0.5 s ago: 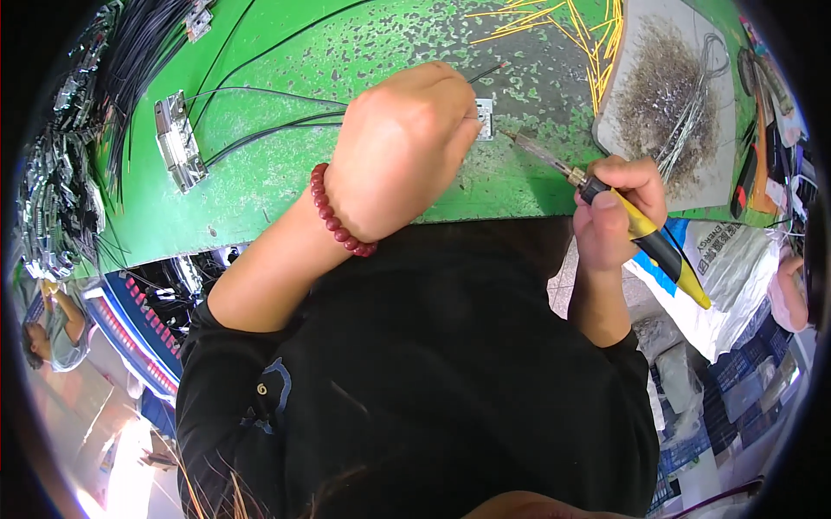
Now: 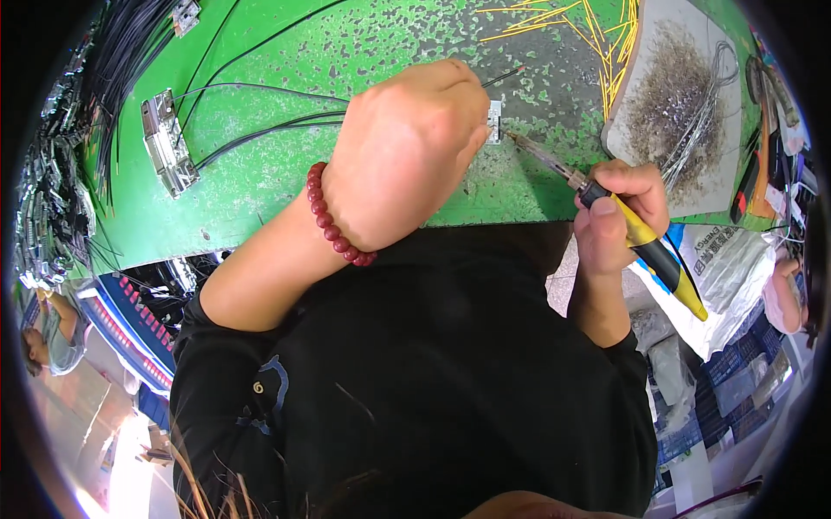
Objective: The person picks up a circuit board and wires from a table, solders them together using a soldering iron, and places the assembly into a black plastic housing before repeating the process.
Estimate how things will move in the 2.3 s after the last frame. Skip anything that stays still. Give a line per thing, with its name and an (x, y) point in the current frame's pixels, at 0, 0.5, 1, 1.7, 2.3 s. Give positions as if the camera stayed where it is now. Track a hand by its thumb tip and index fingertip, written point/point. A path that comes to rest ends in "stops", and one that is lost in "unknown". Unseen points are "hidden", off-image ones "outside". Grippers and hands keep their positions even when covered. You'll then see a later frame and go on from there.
yellow and black soldering iron: (619, 218) (620, 216) (620, 215) (624, 213) (629, 197)
thin black wire: (331, 99) (330, 96) (332, 88) (331, 88) (303, 99)
right hand: (596, 199)/(603, 180) (601, 202)/(608, 182) (595, 192)/(603, 176) (608, 201)/(613, 179) (588, 145)/(594, 118)

